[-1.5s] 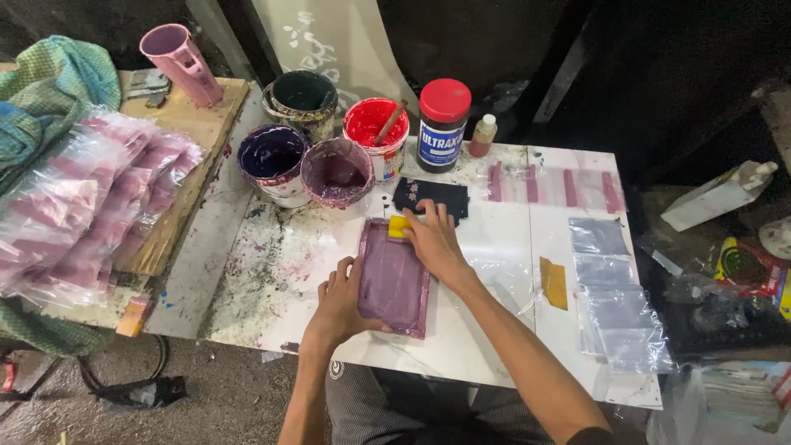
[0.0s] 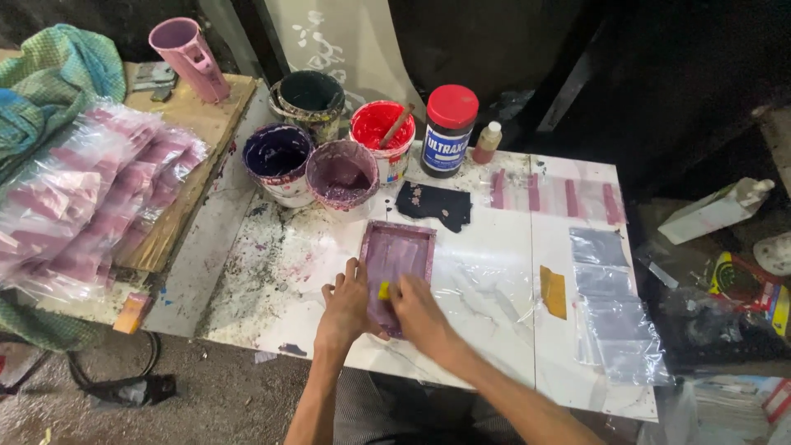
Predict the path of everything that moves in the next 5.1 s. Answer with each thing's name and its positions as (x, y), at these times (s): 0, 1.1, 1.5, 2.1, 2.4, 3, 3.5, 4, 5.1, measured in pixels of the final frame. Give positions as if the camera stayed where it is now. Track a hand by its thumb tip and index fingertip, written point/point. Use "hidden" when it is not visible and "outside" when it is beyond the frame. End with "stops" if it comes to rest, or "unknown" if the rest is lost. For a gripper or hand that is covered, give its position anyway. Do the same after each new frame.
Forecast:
yellow squeegee: (387, 292) (394, 277) (386, 254) (406, 243) (399, 282) (394, 253) (398, 241) (379, 317) (386, 290)
right hand: (392, 302)/(390, 294) (395, 284)/(393, 289) (388, 261)/(389, 261) (406, 248)/(411, 254) (402, 298)/(402, 292) (397, 260)/(396, 258) (402, 241)/(400, 244) (384, 330)/(382, 321) (393, 298)/(388, 301)

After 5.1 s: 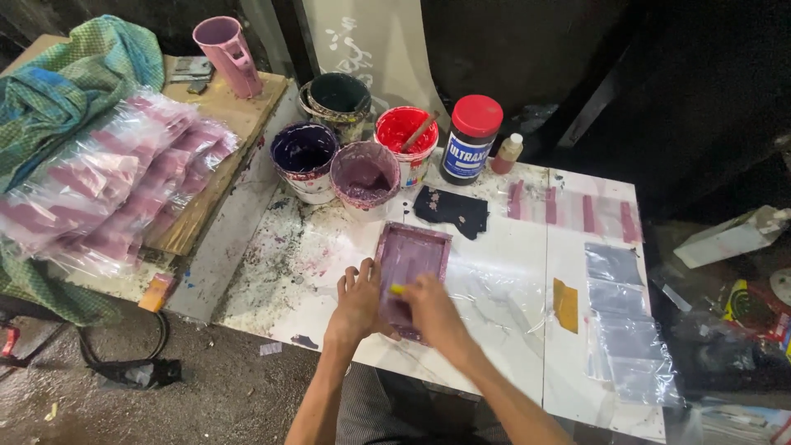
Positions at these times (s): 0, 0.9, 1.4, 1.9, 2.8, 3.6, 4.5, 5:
yellow squeegee: (399, 289) (417, 232) (416, 232) (416, 232) (416, 232) (439, 218) (483, 243) (458, 238)
purple screen-printing frame: (412, 282) (412, 282) (412, 282) (412, 282) (412, 282) (434, 274) (474, 298) (448, 290)
left hand: (392, 345)/(378, 267) (394, 346)/(377, 265) (379, 272)/(373, 262) (379, 269)/(377, 264) (378, 270)/(377, 267) (398, 261)/(397, 254) (373, 282)/(396, 264) (370, 291)/(395, 271)
right hand: (406, 298)/(401, 301) (440, 232)/(431, 223) (450, 297)/(449, 279) (445, 299)/(447, 279) (446, 299)/(447, 277) (467, 290)/(470, 278) (505, 312)/(512, 302) (478, 299)/(485, 290)

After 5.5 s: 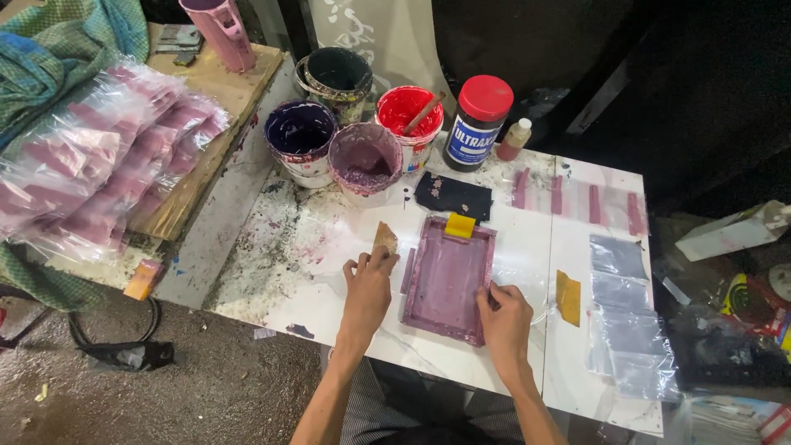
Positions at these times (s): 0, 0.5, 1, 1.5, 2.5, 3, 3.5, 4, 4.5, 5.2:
left hand: (368, 282)/(396, 259) (369, 282)/(395, 259) (383, 277)/(402, 254) (401, 281)/(416, 272) (404, 281)/(418, 270) (402, 283)/(415, 271) (401, 284)/(415, 274) (404, 285)/(419, 269) (404, 287)/(417, 272) (435, 337)/(418, 275)
right hand: (479, 290)/(486, 281) (478, 290)/(487, 280) (479, 290)/(494, 278) (480, 291)/(490, 275) (481, 292)/(490, 275) (499, 287)/(490, 284) (497, 289)/(489, 284) (516, 286)/(509, 277) (492, 295)/(490, 290) (460, 226)/(458, 219)

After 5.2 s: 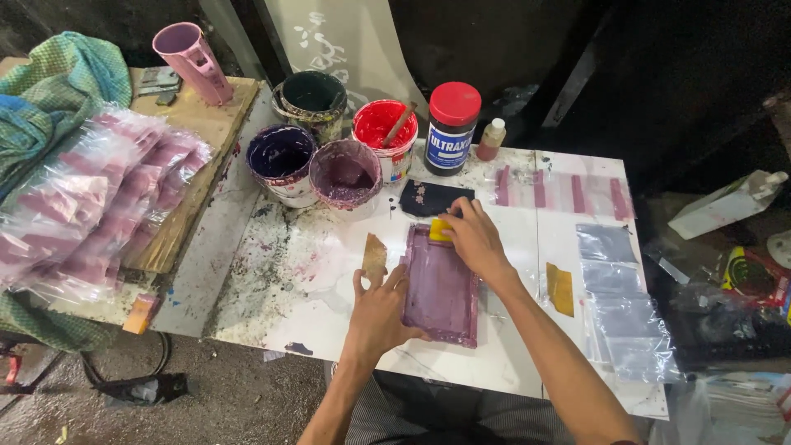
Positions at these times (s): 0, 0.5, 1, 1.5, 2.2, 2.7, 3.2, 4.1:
yellow squeegee: (441, 230) (434, 298) (434, 239) (435, 300) (447, 255) (438, 274) (427, 286) (435, 281)
right hand: (444, 231)/(442, 224) (441, 320)/(435, 297) (444, 241)/(438, 243) (447, 313)/(438, 309) (453, 262)/(450, 264) (449, 283)/(439, 281) (434, 295)/(429, 294) (439, 286)/(435, 288)

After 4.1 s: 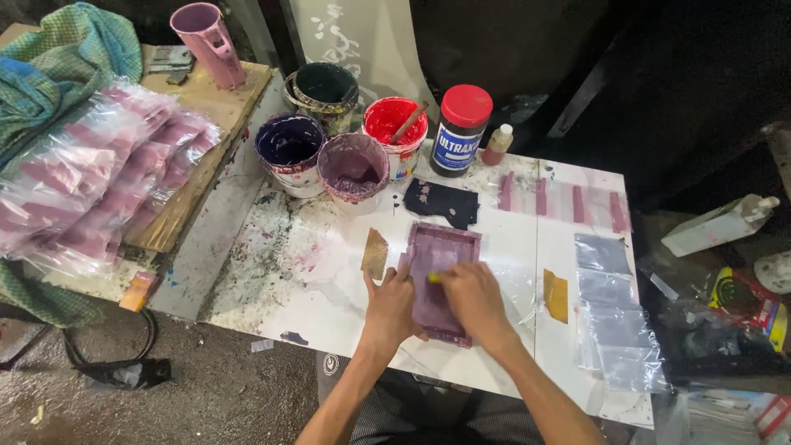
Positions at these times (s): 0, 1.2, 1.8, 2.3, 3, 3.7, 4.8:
yellow squeegee: (436, 278) (433, 291) (431, 310) (419, 318) (449, 248) (442, 242) (450, 246)
right hand: (440, 283)/(436, 285) (442, 300)/(435, 293) (439, 311)/(436, 320) (424, 327)/(421, 329) (453, 249)/(448, 249) (450, 243)/(443, 246) (459, 249)/(452, 254)

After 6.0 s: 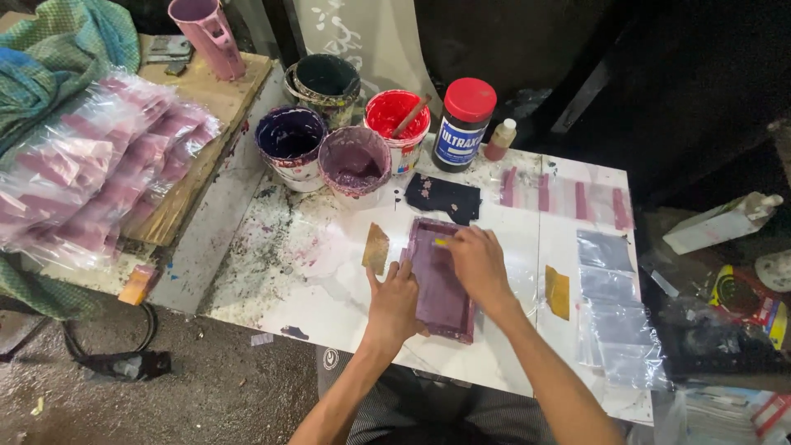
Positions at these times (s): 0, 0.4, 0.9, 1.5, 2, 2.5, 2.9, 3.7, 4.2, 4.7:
yellow squeegee: (442, 242) (437, 259) (437, 294) (447, 230) stops
left hand: (426, 337)/(411, 286) (422, 333)/(410, 285) (428, 334)/(411, 283) (427, 336)/(412, 283) (421, 315)/(408, 273) (367, 292)/(392, 278) (369, 291)/(388, 287) (372, 291)/(387, 299) (373, 294)/(390, 304) (372, 295)/(389, 306)
right hand: (451, 247)/(445, 248) (445, 268)/(440, 266) (451, 305)/(437, 298) (451, 228)/(447, 223) (495, 258)/(492, 237) (474, 306)/(481, 285) (468, 309)/(479, 286) stops

